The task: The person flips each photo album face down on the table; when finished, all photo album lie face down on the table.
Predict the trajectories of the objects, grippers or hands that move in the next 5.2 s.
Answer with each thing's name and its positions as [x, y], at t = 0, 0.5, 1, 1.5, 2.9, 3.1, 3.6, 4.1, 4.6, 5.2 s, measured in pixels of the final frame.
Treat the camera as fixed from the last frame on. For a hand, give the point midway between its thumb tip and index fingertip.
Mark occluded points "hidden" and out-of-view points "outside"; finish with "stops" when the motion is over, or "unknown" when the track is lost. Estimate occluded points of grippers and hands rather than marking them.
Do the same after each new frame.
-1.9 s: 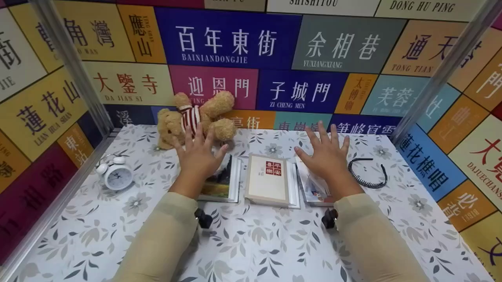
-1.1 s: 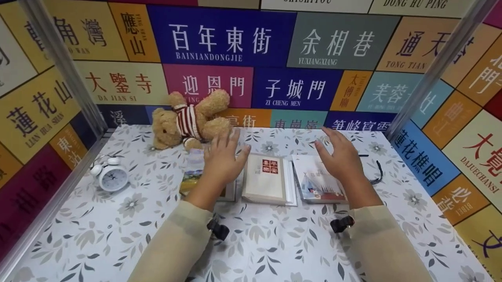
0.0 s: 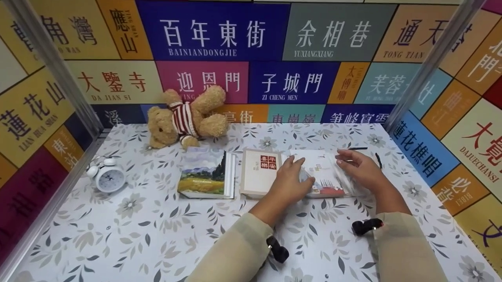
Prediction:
white illustrated photo album with blue spine: [317, 172] [317, 173] [316, 168] [316, 167] [315, 161] [316, 161] [324, 164] [323, 164] [319, 168] [318, 170]
left hand: [313, 164] [311, 166] [311, 163] [310, 162] [315, 153] [315, 154] [325, 161] [326, 165] [324, 178] [323, 179]
right hand: [341, 153] [337, 163] [331, 164] [323, 161] [326, 143] [324, 144] [334, 143] [331, 144] [339, 150] [339, 158]

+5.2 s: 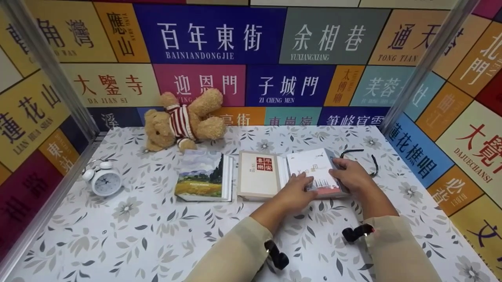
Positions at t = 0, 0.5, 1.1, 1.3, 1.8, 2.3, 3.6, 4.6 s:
left hand: [320, 181] [320, 178] [309, 163] [299, 156] [266, 146] [249, 145] [246, 158] [247, 144]
right hand: [335, 160] [336, 164] [325, 151] [315, 148] [288, 143] [274, 142] [268, 155] [259, 158]

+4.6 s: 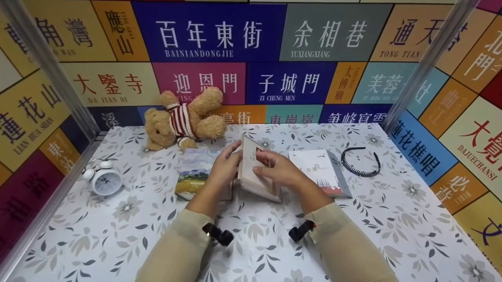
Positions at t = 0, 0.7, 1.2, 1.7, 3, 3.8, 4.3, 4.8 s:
left hand: [247, 142] [258, 141] [257, 143] [258, 144] [255, 165] [252, 157] [232, 141] [200, 140]
right hand: [259, 156] [264, 138] [267, 141] [269, 142] [278, 153] [275, 152] [254, 148] [225, 149]

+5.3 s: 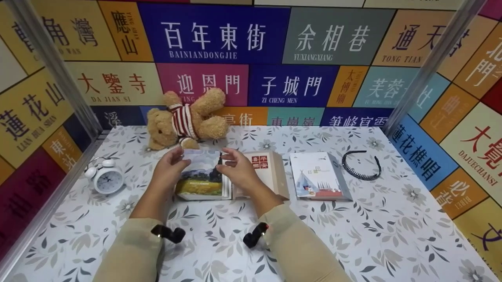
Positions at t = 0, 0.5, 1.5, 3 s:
left hand: [190, 149] [191, 158] [192, 141] [201, 158]
right hand: [224, 153] [222, 157] [210, 156] [222, 150]

